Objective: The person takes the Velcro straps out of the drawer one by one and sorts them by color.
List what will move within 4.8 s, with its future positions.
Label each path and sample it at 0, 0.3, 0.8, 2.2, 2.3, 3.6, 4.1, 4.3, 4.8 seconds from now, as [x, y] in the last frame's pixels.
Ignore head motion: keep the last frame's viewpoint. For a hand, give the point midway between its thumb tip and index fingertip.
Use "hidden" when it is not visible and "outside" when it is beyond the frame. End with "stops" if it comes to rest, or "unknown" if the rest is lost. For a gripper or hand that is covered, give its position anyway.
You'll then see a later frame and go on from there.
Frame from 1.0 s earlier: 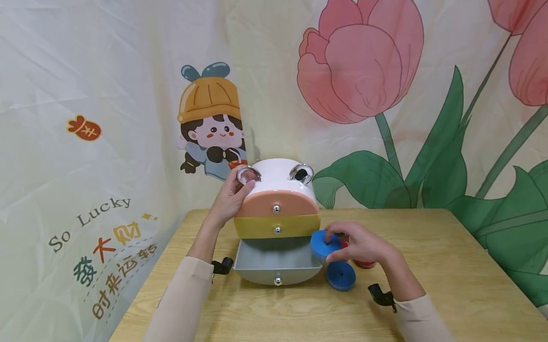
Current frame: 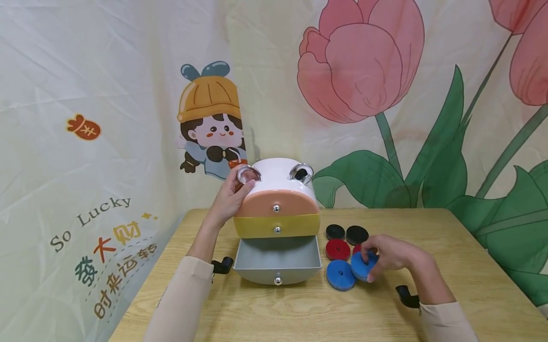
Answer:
blue Velcro strap roll: [366, 265] [368, 269] [371, 272] [371, 274] stops
right hand: [350, 269] [353, 271] [355, 274] [355, 274] [354, 273] [344, 259] [323, 249] [317, 249] [301, 250]

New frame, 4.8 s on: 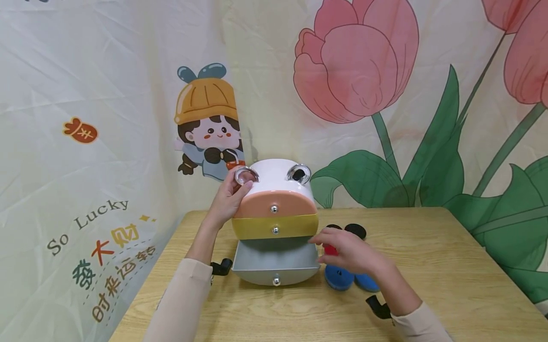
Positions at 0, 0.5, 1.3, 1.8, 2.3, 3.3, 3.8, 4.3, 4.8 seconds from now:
right hand: [299, 251] [285, 256] [267, 267] [259, 274] [257, 284] [267, 280] [264, 275] [263, 274] [264, 270]

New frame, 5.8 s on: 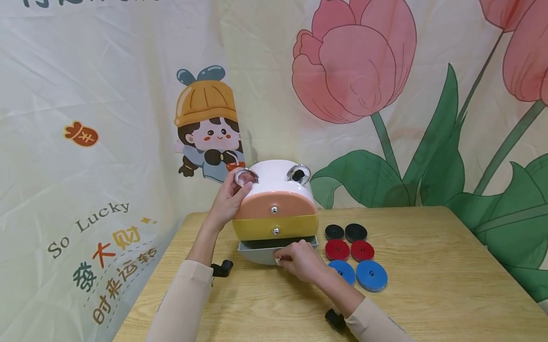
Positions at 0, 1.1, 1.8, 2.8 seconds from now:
right hand: [262, 260] [262, 254] [261, 251] [261, 248]

